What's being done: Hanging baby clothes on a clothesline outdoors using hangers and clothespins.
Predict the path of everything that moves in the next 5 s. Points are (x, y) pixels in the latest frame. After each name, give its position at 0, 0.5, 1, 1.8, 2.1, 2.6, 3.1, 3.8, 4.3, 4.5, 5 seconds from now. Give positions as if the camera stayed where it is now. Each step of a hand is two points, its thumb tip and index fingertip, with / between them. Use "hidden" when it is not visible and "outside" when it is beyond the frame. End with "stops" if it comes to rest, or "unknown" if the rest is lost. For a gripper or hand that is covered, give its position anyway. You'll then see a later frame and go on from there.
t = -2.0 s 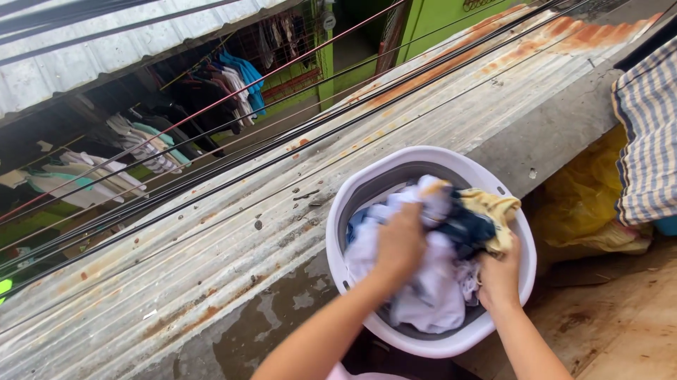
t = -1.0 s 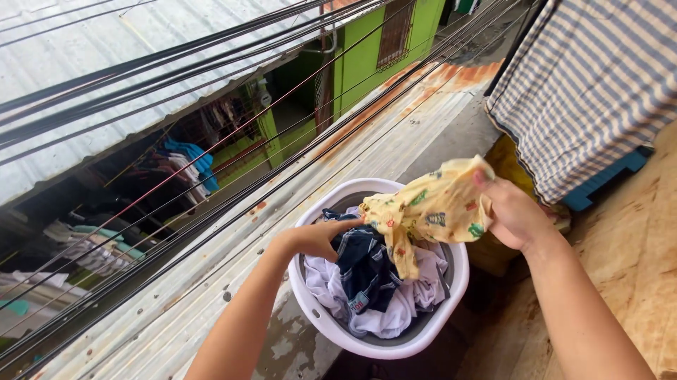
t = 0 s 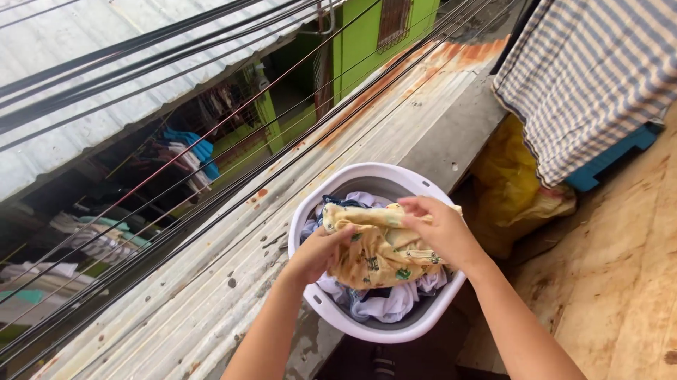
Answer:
yellow printed baby romper: (383, 248) (418, 207) (374, 211) (390, 225) (392, 210) (377, 219) (380, 231) (420, 193) (470, 190) (408, 229) (402, 221)
left hand: (354, 231)/(362, 228) (288, 206)/(294, 207) (405, 203)/(410, 201) (378, 209)/(382, 204) (311, 195)/(312, 189) (261, 158)/(233, 159) (370, 182)/(373, 187) (378, 216)/(375, 204) (331, 232)/(323, 227) (328, 239)/(327, 223) (374, 253)/(372, 243)
right hand: (399, 226)/(394, 207) (503, 158)/(498, 159) (386, 221)/(377, 212) (408, 192)/(406, 193) (445, 172)/(446, 183) (453, 230)/(452, 223) (429, 246)/(418, 235) (477, 154)/(465, 114) (549, 163)/(563, 110) (435, 197)/(432, 174) (397, 248)/(386, 239)

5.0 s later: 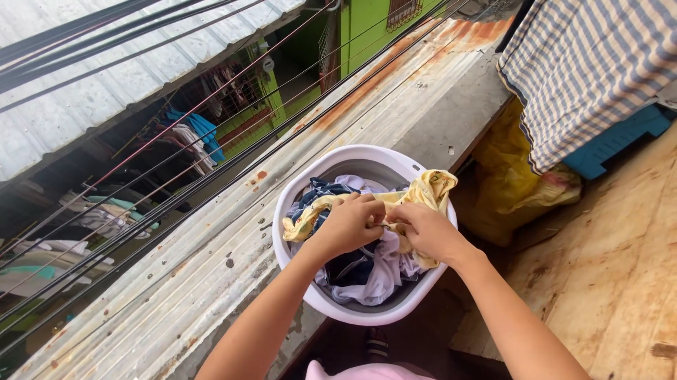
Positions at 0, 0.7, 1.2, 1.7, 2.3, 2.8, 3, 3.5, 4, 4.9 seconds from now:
yellow printed baby romper: (407, 201) (376, 205) (380, 213) (375, 208) (411, 190) (402, 200) (392, 198) (388, 193) (371, 200) (447, 191)
left hand: (379, 232)/(376, 222) (364, 176)/(359, 164) (370, 181)/(373, 168) (357, 185)/(349, 185) (359, 190)/(356, 179) (370, 189)/(359, 187) (358, 167)/(356, 177) (324, 184)/(362, 157) (344, 166)/(337, 157) (407, 205)/(406, 191)
right hand: (401, 228)/(391, 218) (391, 206)/(392, 200) (392, 190)/(390, 193) (393, 200)/(383, 199) (508, 127)/(492, 121) (415, 172)/(414, 176) (439, 149)/(441, 164) (410, 148)/(389, 154) (386, 195)/(380, 200) (593, 94)/(595, 102)

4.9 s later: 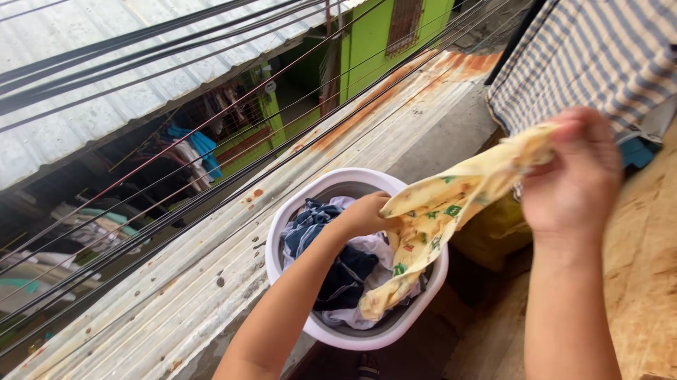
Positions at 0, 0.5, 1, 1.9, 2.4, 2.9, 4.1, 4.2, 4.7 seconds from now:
yellow printed baby romper: (436, 211) (400, 210) (411, 240) (493, 193) (393, 251) (376, 260) hidden hidden hidden
left hand: (399, 224)/(398, 210) (389, 143)/(391, 137) (323, 183)/(324, 182) (430, 198)/(428, 178) (281, 199)/(280, 201) (336, 233)/(330, 214) unknown
right hand: (569, 124)/(571, 132) (422, 231)/(434, 201) (469, 237)/(471, 239) (582, 96)/(542, 97) (446, 198)/(443, 195) (378, 247)/(373, 223) unknown

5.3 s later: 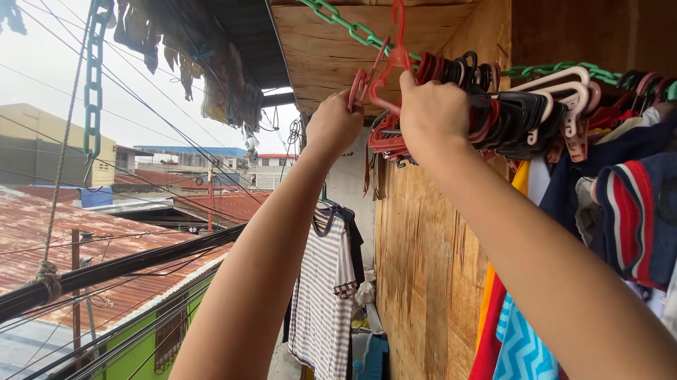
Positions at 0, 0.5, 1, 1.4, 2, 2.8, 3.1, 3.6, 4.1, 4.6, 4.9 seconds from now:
red plastic hanger: (394, 72) (423, 127) (397, 216) (362, 226) (293, 314) outside outside outside (376, 332) (357, 329) (383, 330)
left hand: (355, 100)/(355, 101) (349, 153)/(342, 151) (332, 240)/(342, 238) (314, 280)/(319, 255) outside/(242, 372) outside outside outside outside (312, 369)/(299, 373) (329, 363)/(310, 367)
right hand: (418, 102)/(415, 77) (463, 230)/(465, 176) (430, 318)/(435, 290) (409, 306)/(407, 281) (351, 352)/(343, 346) outside outside outside outside (422, 329)/(421, 325) (427, 347)/(429, 324)

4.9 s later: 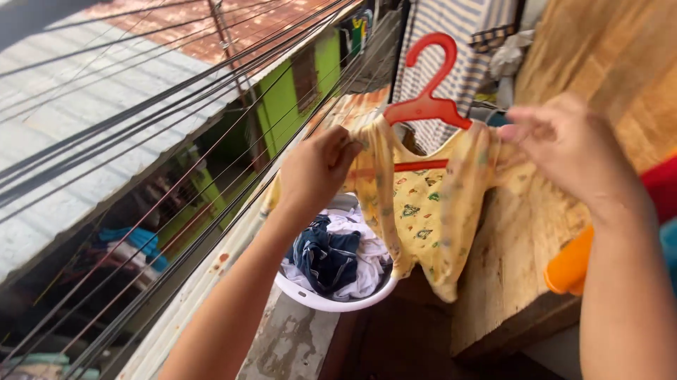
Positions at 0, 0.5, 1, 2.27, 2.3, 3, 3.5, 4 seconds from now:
yellow printed baby romper: (423, 201) (400, 195) (295, 263) hidden hidden hidden hidden hidden
red plastic hanger: (425, 110) (458, 42) (258, 149) hidden hidden hidden hidden hidden
left hand: (361, 146)/(343, 149) (322, 94)/(281, 65) (153, 206)/(144, 191) unknown
right hand: (495, 139)/(509, 113) (506, 88)/(509, 77) (336, 127)/(339, 120) outside outside unknown

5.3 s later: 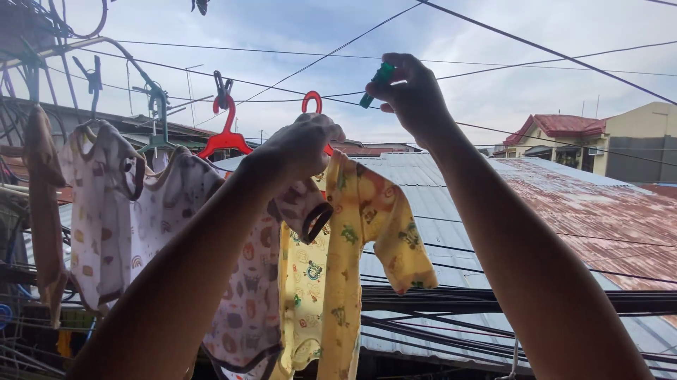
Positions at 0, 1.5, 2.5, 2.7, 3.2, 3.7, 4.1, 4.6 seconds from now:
yellow printed baby romper: (338, 259) (327, 275) (327, 275) hidden hidden hidden hidden hidden
red plastic hanger: (315, 114) (267, 145) (267, 145) hidden hidden hidden hidden hidden
green clothespin: (378, 83) hidden (290, 94) hidden hidden hidden hidden hidden
brown baby onesie: (45, 211) (45, 211) (20, 211) (22, 216) (8, 205) outside outside outside
white onesie with colorful prints and tan trim: (100, 211) (100, 211) (100, 211) (100, 211) (100, 211) (1, 226) (25, 222) (27, 212)
left hand: (326, 159)/(340, 140) (262, 155)/(270, 135) outside outside outside (18, 176)/(15, 155) (68, 164)/(65, 141) (71, 165)/(69, 141)
right hand: (369, 86)/(381, 60) (272, 111)/(267, 74) (29, 166)/(12, 148) (26, 147)/(32, 124) (78, 129)/(66, 119) (67, 136)/(62, 119) (142, 144)/(145, 131) (130, 128)/(129, 126)

